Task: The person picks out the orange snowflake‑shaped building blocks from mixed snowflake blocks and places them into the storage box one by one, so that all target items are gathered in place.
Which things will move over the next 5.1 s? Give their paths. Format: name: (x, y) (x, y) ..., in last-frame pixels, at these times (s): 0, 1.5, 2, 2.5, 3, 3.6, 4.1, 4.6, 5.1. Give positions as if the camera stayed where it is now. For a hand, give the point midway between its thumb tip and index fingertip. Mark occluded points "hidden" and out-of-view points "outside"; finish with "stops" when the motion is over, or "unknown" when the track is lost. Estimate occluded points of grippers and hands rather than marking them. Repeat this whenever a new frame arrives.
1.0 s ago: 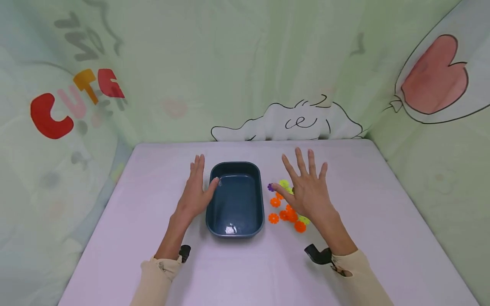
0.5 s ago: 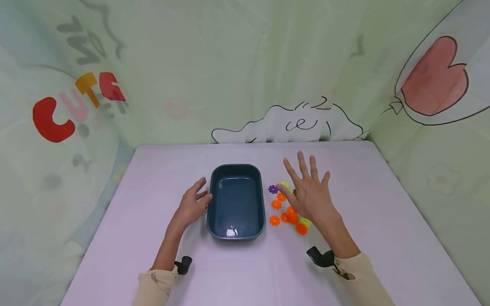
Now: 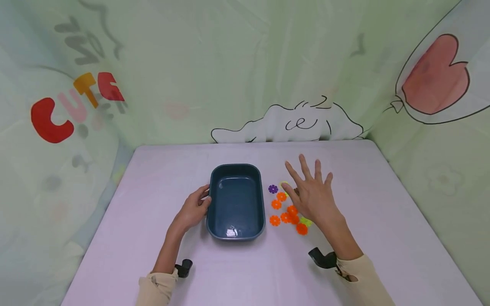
orange snowflake block: hidden (298, 205) (299, 204) (299, 204) (296, 200) (259, 189) (231, 196) (223, 207) (224, 215)
right hand: (296, 174) (306, 209) (306, 210) (306, 210) (303, 206) (267, 193) (239, 195) (233, 203) (232, 211)

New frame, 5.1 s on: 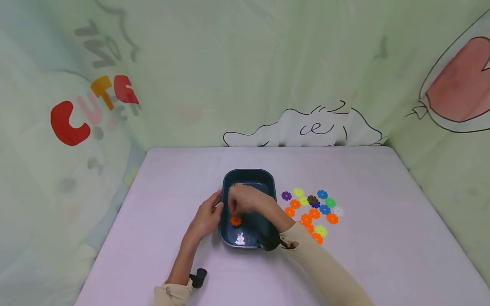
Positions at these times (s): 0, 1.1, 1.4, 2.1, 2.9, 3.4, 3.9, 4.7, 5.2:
orange snowflake block: (236, 221) (237, 229) stops
right hand: (245, 217) (246, 223) (245, 222) (241, 219) (269, 193) (309, 196) (320, 204) (325, 213) (321, 215)

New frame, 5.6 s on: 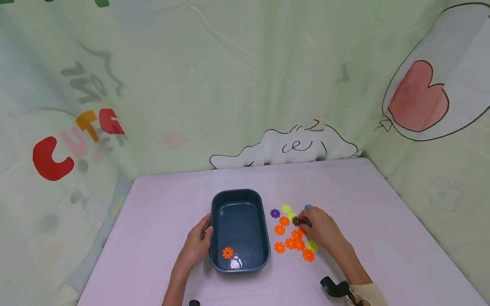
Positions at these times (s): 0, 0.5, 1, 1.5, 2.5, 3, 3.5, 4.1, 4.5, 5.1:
orange snowflake block: (284, 221) (284, 221) (284, 221) (284, 221) (284, 220) (286, 221) (291, 208) (279, 196) (266, 190) (237, 190)
right hand: (310, 226) (307, 225) (299, 226) (296, 224) (292, 223) (295, 224) (301, 210) (290, 196) (277, 190) (250, 189)

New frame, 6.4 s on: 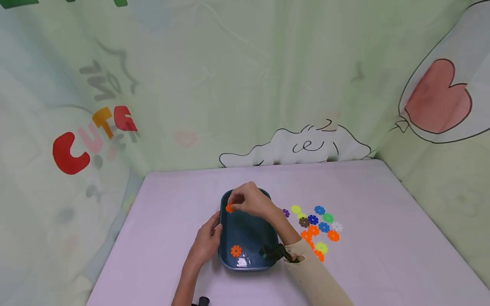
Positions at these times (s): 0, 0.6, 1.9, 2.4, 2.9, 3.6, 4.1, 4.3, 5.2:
orange snowflake block: (230, 208) (233, 225) (236, 237) stops
right hand: (241, 207) (244, 221) (244, 232) (243, 234) (242, 230) (245, 206) (267, 196) (277, 196) (315, 202)

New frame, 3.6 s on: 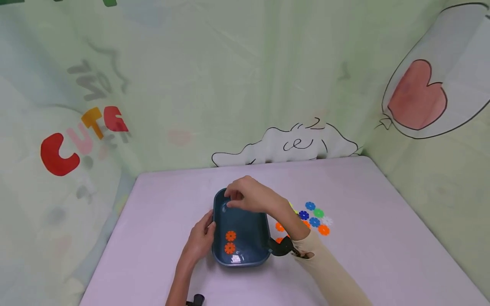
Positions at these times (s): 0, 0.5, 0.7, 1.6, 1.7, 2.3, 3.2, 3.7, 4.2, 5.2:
right hand: (238, 203) (259, 192) (269, 193) (305, 197) (310, 200) (323, 213) (332, 228) stops

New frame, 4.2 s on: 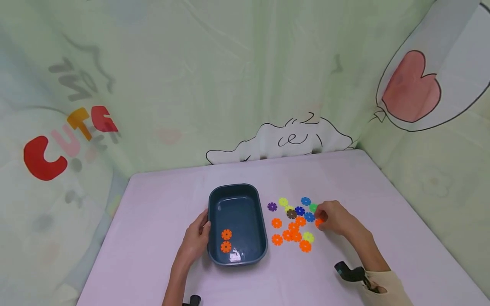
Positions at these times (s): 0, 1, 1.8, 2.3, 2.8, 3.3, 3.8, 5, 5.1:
orange snowflake block: (319, 222) (319, 223) (314, 216) (307, 206) (296, 199) (276, 191) (258, 182) (222, 190) (221, 191)
right hand: (328, 223) (327, 227) (322, 217) (317, 208) (307, 200) (289, 191) (271, 183) (235, 190) (234, 191)

